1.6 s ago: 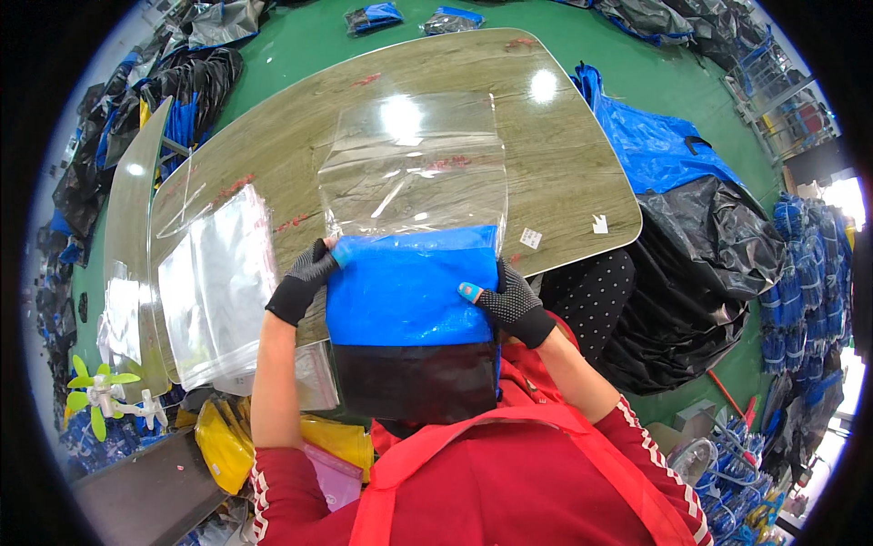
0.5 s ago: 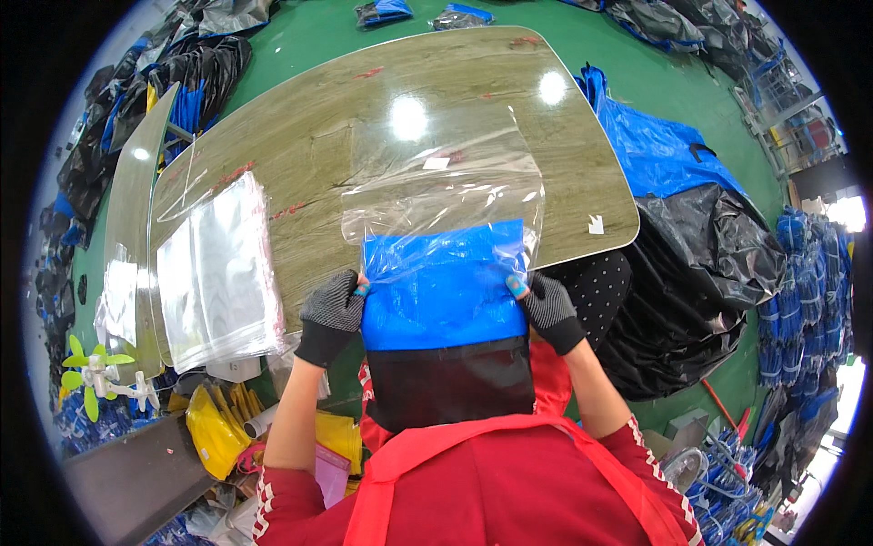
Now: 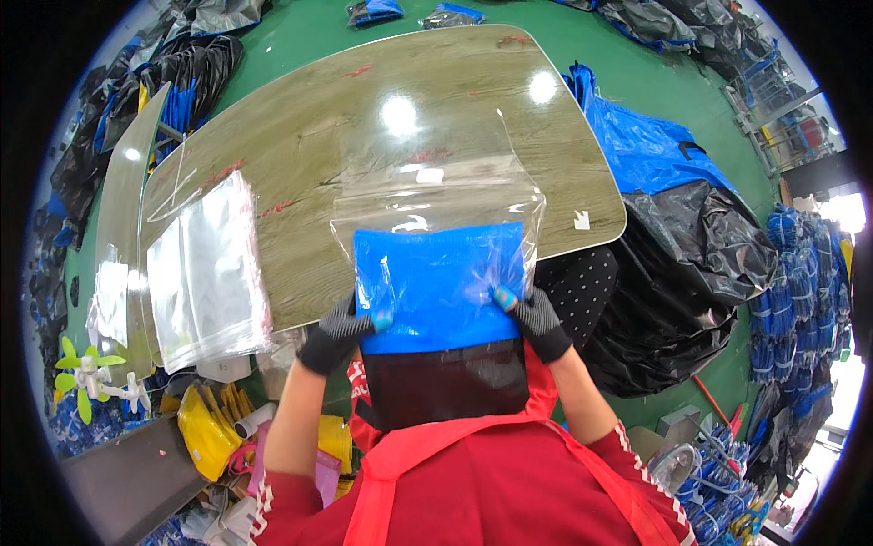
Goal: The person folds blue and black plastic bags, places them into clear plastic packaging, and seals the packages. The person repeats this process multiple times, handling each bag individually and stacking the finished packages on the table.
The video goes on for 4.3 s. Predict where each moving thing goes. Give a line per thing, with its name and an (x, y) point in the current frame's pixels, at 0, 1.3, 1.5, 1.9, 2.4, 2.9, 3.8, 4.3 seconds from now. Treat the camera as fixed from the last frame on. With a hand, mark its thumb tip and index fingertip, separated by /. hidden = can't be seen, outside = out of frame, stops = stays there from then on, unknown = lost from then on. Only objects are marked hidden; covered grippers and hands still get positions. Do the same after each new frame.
blue and black plastic bag: (442, 325) (451, 321) (446, 320) (450, 327) (455, 327) (438, 319) (462, 155) (432, 120)
clear plastic packaging: (439, 218) (450, 244) (434, 255) (447, 267) (451, 284) (437, 290) (457, 166) (431, 120)
left hand: (382, 312)/(382, 285) (373, 339)/(381, 317) (395, 358)/(392, 314) (381, 350)/(387, 312) (392, 347)/(389, 308) (396, 386)/(396, 351) (406, 208)/(353, 117) (249, 129)/(271, 100)
right hand: (493, 294)/(490, 288) (493, 379)/(490, 353) (512, 328)/(502, 313) (511, 325)/(501, 299) (511, 328)/(502, 294) (500, 380)/(497, 348) (589, 167)/(619, 111) (579, 96)/(585, 67)

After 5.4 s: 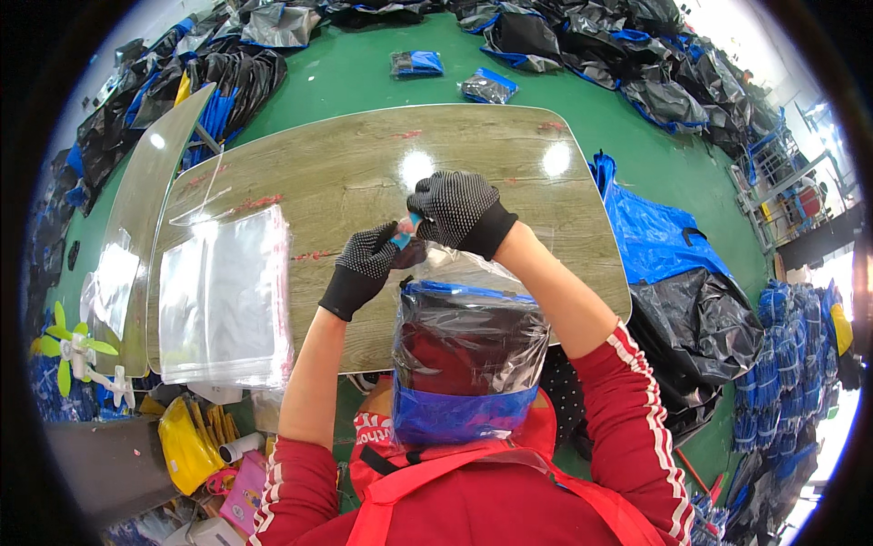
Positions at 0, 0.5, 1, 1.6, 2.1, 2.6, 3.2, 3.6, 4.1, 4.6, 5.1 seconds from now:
blue and black plastic bag: (467, 362) (462, 362) (456, 362) (461, 162) (404, 81) stops
clear plastic packaging: (467, 341) (463, 335) (456, 355) (456, 150) (404, 81) stops
blue and black plastic bag: (679, 280) (679, 280) (679, 280) (693, 282) (573, 307) (477, 293) (466, 267) (465, 272) (473, 277) (454, 273) (469, 308)
thin plastic peel-off strip: hidden (606, 224) (514, 248) stops
left hand: (404, 237)/(408, 230) (383, 221)/(394, 230) (318, 341)/(338, 338) (345, 155)/(355, 149) (396, 174)/(397, 166) (288, 261)/(300, 245) (267, 240)/(247, 216) (559, 294)/(574, 254) (569, 317)/(583, 278) (519, 327)/(528, 283) (461, 299)/(476, 256)
right hand: (424, 221)/(426, 213) (568, 238)/(557, 236) (570, 336)/(559, 323) (664, 273)/(667, 269) (569, 482)/(560, 469) (621, 305)/(630, 316) (682, 289)/(672, 288) (647, 296)/(645, 288) (653, 234)/(659, 225) (573, 105)/(580, 98) (593, 369)/(573, 347)

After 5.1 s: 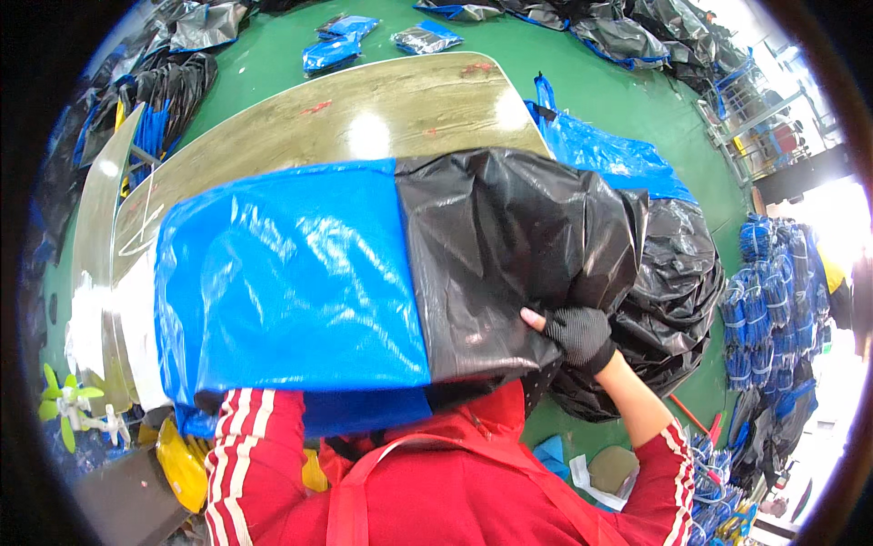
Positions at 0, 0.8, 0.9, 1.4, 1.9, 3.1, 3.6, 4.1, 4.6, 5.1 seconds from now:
blue and black plastic bag: (402, 280) (381, 316) (380, 314) (367, 296) (394, 294) (433, 283) (439, 313) (384, 268) (340, 305) (297, 296)
left hand: (386, 273)/(396, 223) (200, 399)/(197, 385) (218, 422)/(217, 413) (269, 308)/(257, 262) (446, 290)/(449, 246) (496, 248)/(512, 212) (508, 272)/(537, 220) (486, 275)/(517, 248) (219, 393)/(223, 345) (156, 383)/(157, 375)
right hand: (548, 330)/(520, 309) (492, 238)/(507, 188) (493, 236)/(506, 186) (446, 228)/(457, 183) (573, 187)/(588, 178) (556, 216)/(562, 198) (520, 359)/(523, 349) (465, 215)/(475, 199) (480, 227)/(479, 216) (498, 219)/(504, 204)

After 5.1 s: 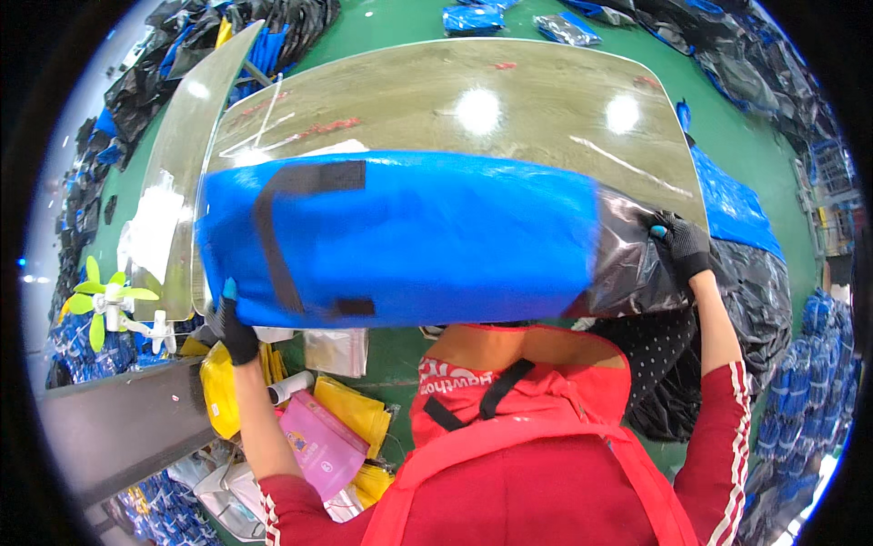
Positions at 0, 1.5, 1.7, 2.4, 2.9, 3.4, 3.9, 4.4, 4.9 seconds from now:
blue and black plastic bag: (457, 243) (544, 254) (564, 259) (495, 253) (473, 253) (464, 249) (562, 246) (564, 252) (626, 210)
left hand: (238, 299)/(240, 291) (598, 283)/(595, 217) (623, 290)/(618, 221) (513, 275)/(523, 230) (324, 233)/(279, 215) (281, 252)/(290, 246) (637, 250)/(627, 226) (593, 211)/(614, 187) (554, 252)/(528, 227)
right hand: (649, 226)/(653, 214) (702, 251)/(726, 244) (725, 283)/(724, 273) (590, 255)/(604, 214) (558, 227)/(561, 200) (448, 229)/(453, 189) (470, 288)/(474, 260) (575, 322)/(608, 263) (665, 264)/(654, 257)

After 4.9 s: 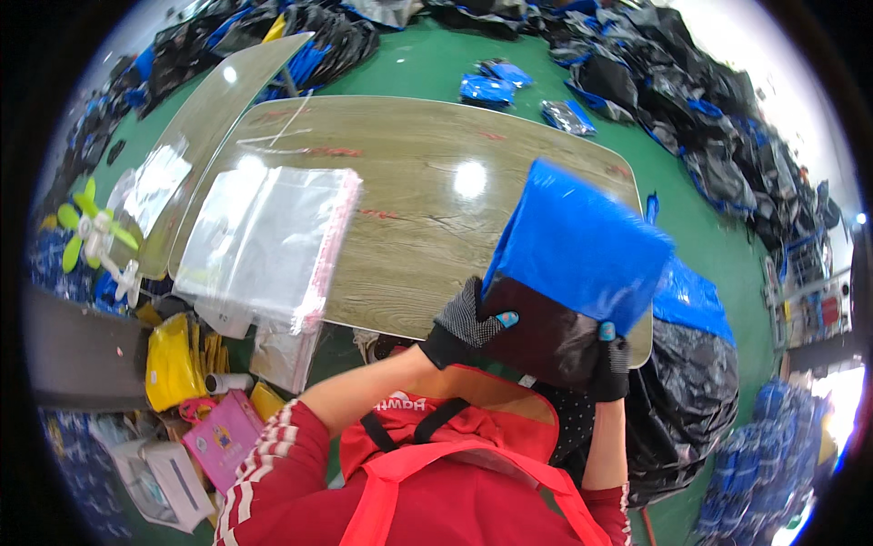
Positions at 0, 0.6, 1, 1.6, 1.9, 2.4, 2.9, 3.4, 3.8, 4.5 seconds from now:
blue and black plastic bag: (573, 273) (534, 303) (555, 318) (530, 347) (422, 344) (408, 344) (409, 342) (408, 344) (412, 343) (430, 345)
clear plastic packaging: (270, 243) (266, 241) (403, 262) (412, 266) (414, 225) (427, 219) (436, 220) (433, 221) (445, 237) (460, 265)
clear plastic packaging: hidden hidden (360, 212) (360, 209) (396, 200) (402, 186) (408, 186) (409, 189) (432, 199) (459, 224)
left hand: (500, 298)/(483, 275) (305, 236)/(306, 235) (436, 278)/(436, 264) (429, 273)/(426, 268) (415, 272)/(416, 266) (391, 284)/(395, 281) (385, 286)/(386, 282) (386, 290)/(390, 283) (391, 287)/(396, 275) (390, 295)/(384, 284)
right hand: (603, 325)/(595, 321) (586, 321)/(571, 320) (610, 340)/(596, 338) (588, 339)/(580, 346) (494, 343)/(495, 337) (469, 254)/(472, 259) (478, 264)/(481, 277) (471, 264)/(472, 278) (490, 285)/(486, 299) (487, 331)/(489, 333)

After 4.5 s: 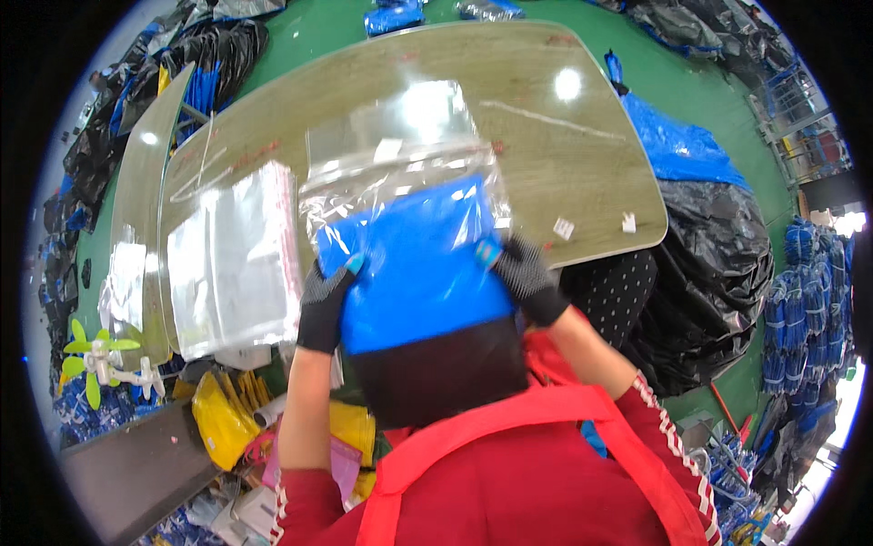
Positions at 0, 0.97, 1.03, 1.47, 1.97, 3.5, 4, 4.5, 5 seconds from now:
blue and black plastic bag: (423, 300) (452, 302) (455, 303) (447, 313) (490, 306) (469, 317) (453, 316) (465, 286) (515, 131)
clear plastic packaging: (405, 212) (451, 233) (454, 224) (445, 243) (472, 246) (461, 262) (438, 281) (462, 260) (511, 129)
clear plastic packaging: (396, 164) (444, 178) (448, 179) (473, 188) hidden (479, 196) stops
left hand: (359, 269)/(354, 258) (336, 273)/(348, 251) (366, 298)/(366, 267) (363, 295)/(368, 273) (445, 365)/(419, 315) (398, 316)/(390, 284) (380, 320)/(381, 298) (427, 385)/(421, 344) (467, 248)/(431, 157)
right hand: (475, 263)/(482, 260) (521, 362)/(518, 321) (527, 366)/(522, 320) (554, 293)/(521, 298) (558, 326)/(557, 292) (540, 316)/(531, 287) (534, 358)/(524, 298) (544, 368)/(539, 310) (593, 222)/(633, 105)

